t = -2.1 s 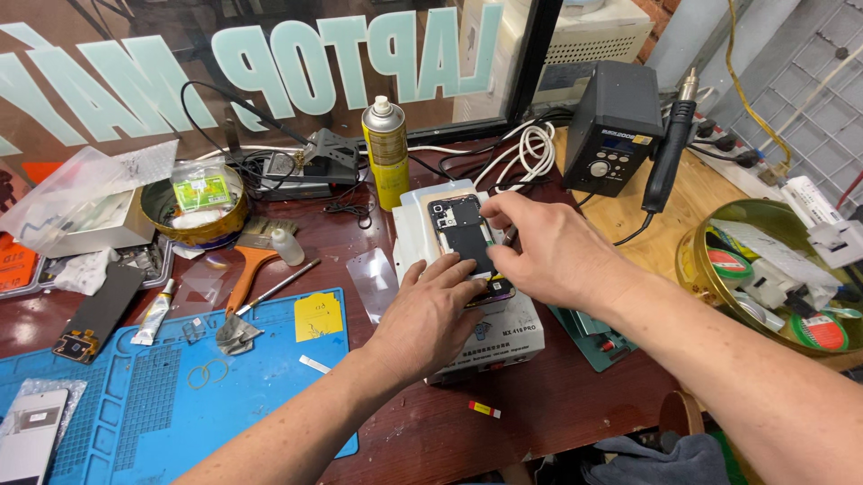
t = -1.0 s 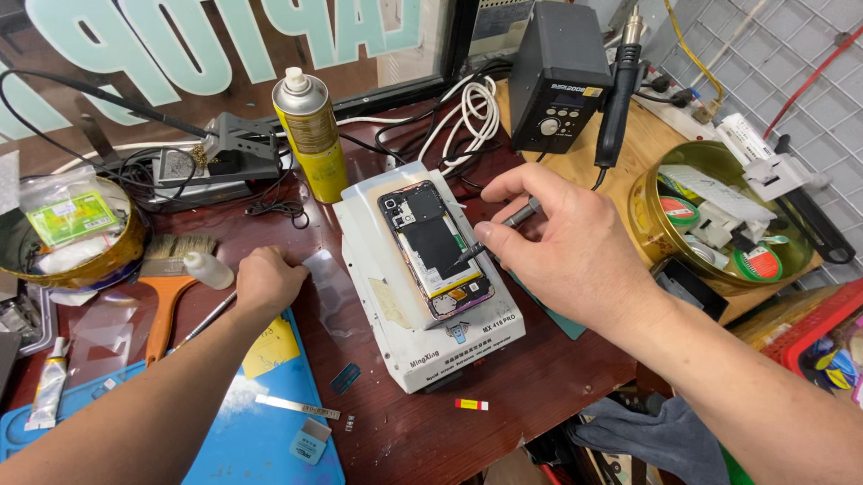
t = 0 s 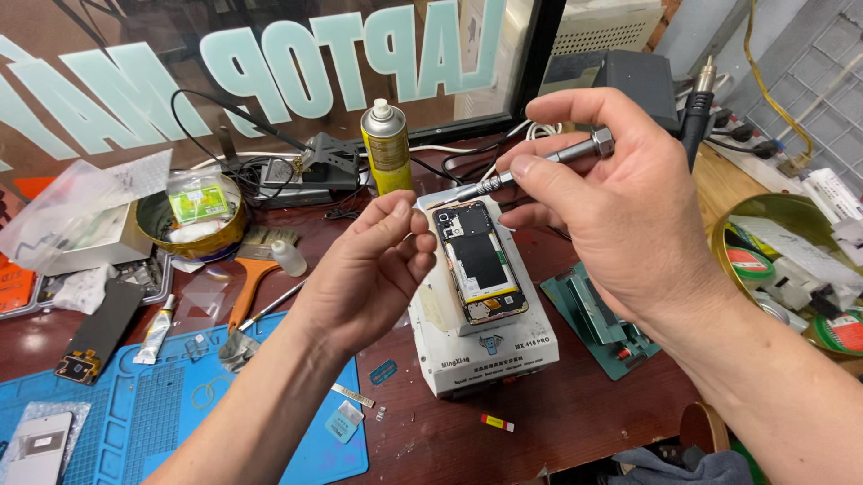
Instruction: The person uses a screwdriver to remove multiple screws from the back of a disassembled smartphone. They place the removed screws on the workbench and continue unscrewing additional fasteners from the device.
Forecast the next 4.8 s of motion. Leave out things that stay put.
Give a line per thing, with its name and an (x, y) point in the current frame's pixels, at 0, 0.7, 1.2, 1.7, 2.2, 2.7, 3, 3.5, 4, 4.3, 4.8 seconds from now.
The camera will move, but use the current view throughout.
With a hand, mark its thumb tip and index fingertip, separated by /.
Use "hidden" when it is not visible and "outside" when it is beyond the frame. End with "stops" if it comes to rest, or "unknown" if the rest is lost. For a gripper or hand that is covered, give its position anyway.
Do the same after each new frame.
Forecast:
silver precision screwdriver: (526, 171) (591, 203) (565, 239) (552, 247) (545, 255) (541, 249) (539, 246) (535, 270) (543, 243) (538, 248) (536, 227)
left hand: (399, 204)/(406, 200) (481, 232)/(485, 222) (496, 292)/(537, 250) (492, 300)/(535, 243) (509, 326)/(513, 296) (495, 323)/(515, 298) (493, 321)/(513, 297) (492, 323)/(515, 298) (351, 262)/(349, 260) (348, 256)/(346, 253) (349, 252)/(342, 252)
right hand: (528, 160)/(530, 115) (581, 197)/(576, 150) (565, 238)/(553, 211) (544, 250)/(534, 226) (532, 250)/(534, 221) (512, 247)/(509, 221) (527, 250)/(510, 212) (521, 254)/(522, 225) (534, 220)/(532, 202) (533, 224)/(530, 207) (533, 203)/(530, 187)

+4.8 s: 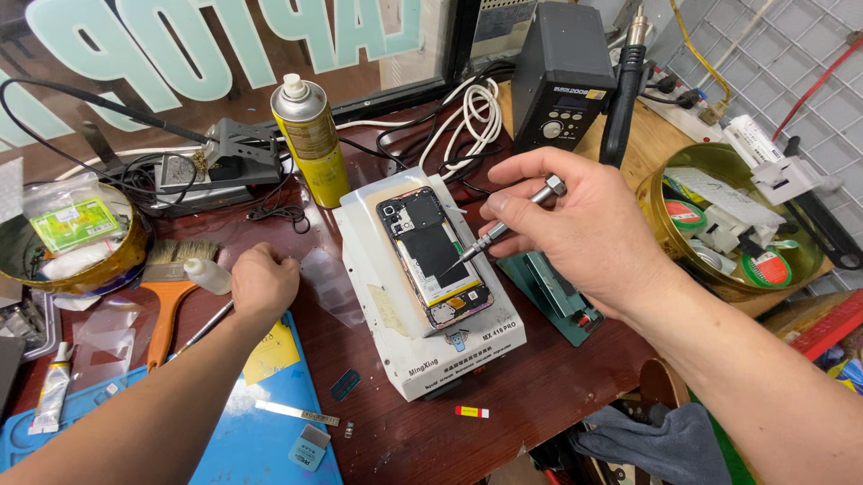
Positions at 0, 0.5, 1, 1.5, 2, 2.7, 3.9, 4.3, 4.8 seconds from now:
silver precision screwdriver: (503, 225) (514, 177) (563, 192) (583, 212) (540, 232) (506, 266) (510, 273) (507, 273) (489, 265)
left hand: (291, 260)/(283, 261) (365, 228)/(363, 217) (414, 250)/(421, 239) (458, 262)/(457, 254) (475, 289)/(478, 257) (444, 339)/(480, 270) (459, 349)/(461, 309) (370, 317)/(365, 311) (291, 281)/(291, 265)
right hand: (498, 200)/(491, 180) (516, 148)/(509, 118) (574, 145)/(556, 106) (577, 192)/(555, 151) (533, 220)/(513, 190) (494, 262)/(476, 239) (504, 281)/(484, 247) (500, 284)/(480, 257) (488, 286)/(485, 243)

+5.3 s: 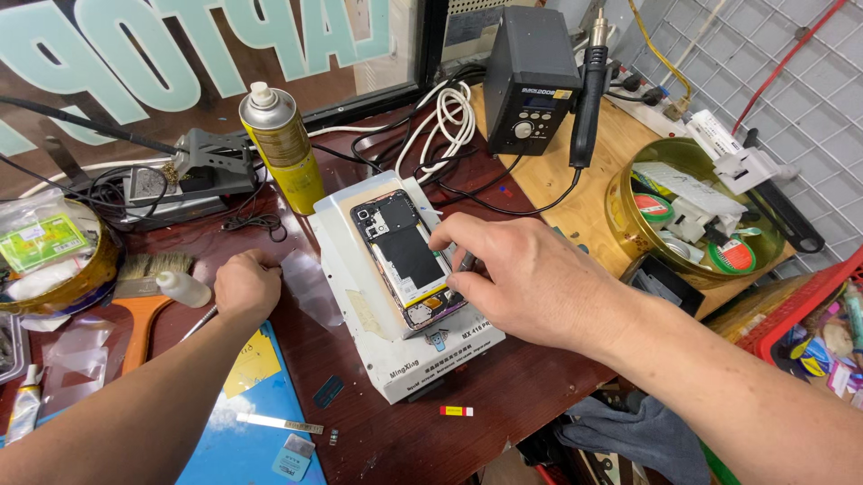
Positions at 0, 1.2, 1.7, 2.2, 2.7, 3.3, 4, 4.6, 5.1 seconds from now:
silver precision screwdriver: (462, 264) (524, 198) (523, 224) (470, 269) (460, 272) (454, 272) (449, 271) (468, 242) (525, 189)
left hand: (275, 271)/(273, 262) (377, 267)/(389, 241) (435, 282)/(433, 264) (416, 341)/(447, 273) (419, 345)/(430, 274) (438, 334)/(423, 288) (433, 333)/(419, 289) (271, 270)/(270, 264) (276, 269)/(273, 266)
right hand: (457, 278)/(445, 249) (534, 195)/(518, 119) (510, 215)/(496, 185) (466, 273)/(450, 249) (446, 295)/(456, 252) (445, 286)/(430, 253) (432, 284)/(436, 250) (454, 253)/(447, 220) (523, 184)/(529, 155)

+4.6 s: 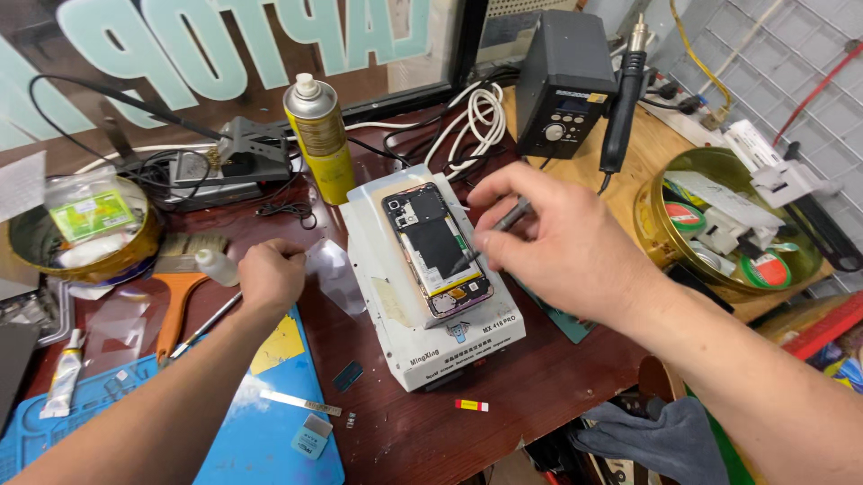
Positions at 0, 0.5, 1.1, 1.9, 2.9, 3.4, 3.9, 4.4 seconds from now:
silver precision screwdriver: (496, 232) (554, 185) (559, 194) (576, 228) (510, 260) (515, 263) (500, 255) (506, 254)
left hand: (302, 253)/(301, 248) (306, 253)/(303, 250) (344, 240)/(335, 234) (453, 261)/(456, 244) (448, 321)/(488, 252) (471, 328)/(450, 249) (458, 332)/(445, 274) (460, 324)/(465, 297)
right hand: (482, 241)/(477, 209) (553, 181)/(560, 153) (556, 186)/(559, 158) (575, 220)/(573, 179) (504, 267)/(495, 238) (506, 272)/(493, 238) (486, 265)/(479, 228) (483, 268)/(495, 227)

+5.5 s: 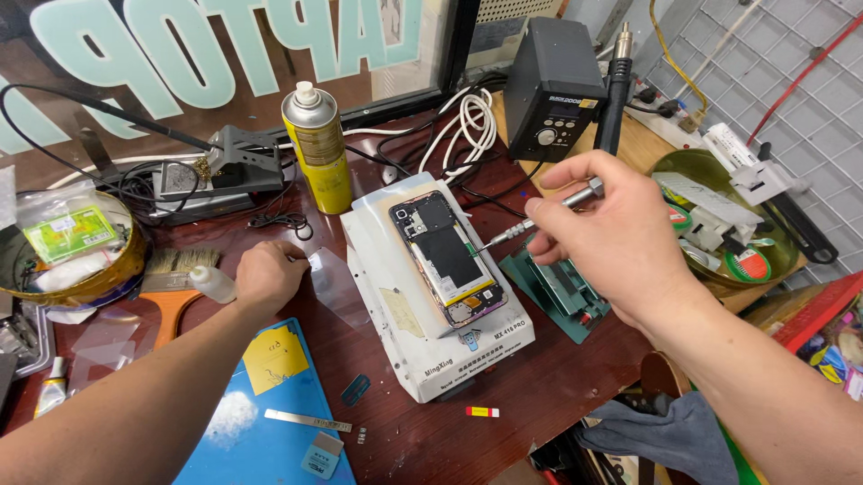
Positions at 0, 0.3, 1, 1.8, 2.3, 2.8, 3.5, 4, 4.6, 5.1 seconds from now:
silver precision screwdriver: (538, 220) (530, 221) (522, 177) (476, 127) (420, 126) (408, 155) (409, 156) (409, 161) (407, 150) (401, 155)
left hand: (304, 264)/(301, 258) (304, 263)/(305, 262) (304, 231)/(301, 232) (381, 185)/(378, 175) (389, 195)/(386, 167) (380, 224)/(396, 173) (379, 230)/(385, 181) (285, 272)/(281, 263) (323, 245)/(327, 239) (274, 231)/(265, 230)
right hand: (533, 203)/(541, 186) (527, 207)/(535, 193) (521, 163)/(523, 150) (472, 112)/(467, 82) (419, 131)/(402, 109) (406, 154)/(391, 138) (400, 175)/(413, 142) (405, 164)/(385, 140) (399, 152)/(385, 133) (387, 157)/(377, 137)

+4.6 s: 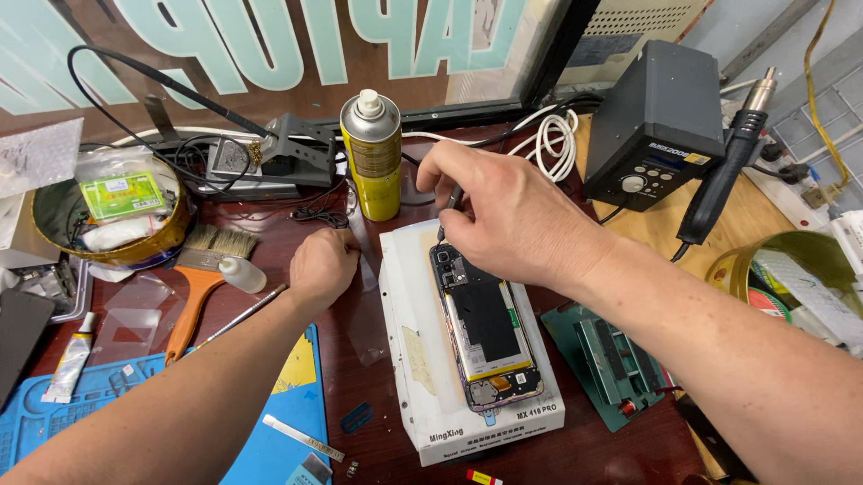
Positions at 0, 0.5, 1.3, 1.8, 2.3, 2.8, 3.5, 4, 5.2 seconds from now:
silver precision screwdriver: (450, 206) (442, 211) (368, 335) (402, 228) (375, 233) (397, 237) (422, 229) (488, 163) (481, 220)
left hand: (349, 255)/(355, 248) (301, 234)/(292, 231) (302, 300)/(289, 288) (251, 299)/(249, 286) (252, 313)/(255, 292) (277, 314)/(282, 295) (322, 288)/(318, 270) (427, 220)/(430, 189) (420, 268)/(458, 204)
right hand: (441, 207)/(428, 183) (426, 209)/(418, 185) (324, 314)/(328, 307) (370, 182)/(372, 185) (370, 170)/(362, 113) (398, 181)/(391, 133) (423, 184)/(405, 145) (488, 150)/(479, 139) (478, 214)/(472, 203)

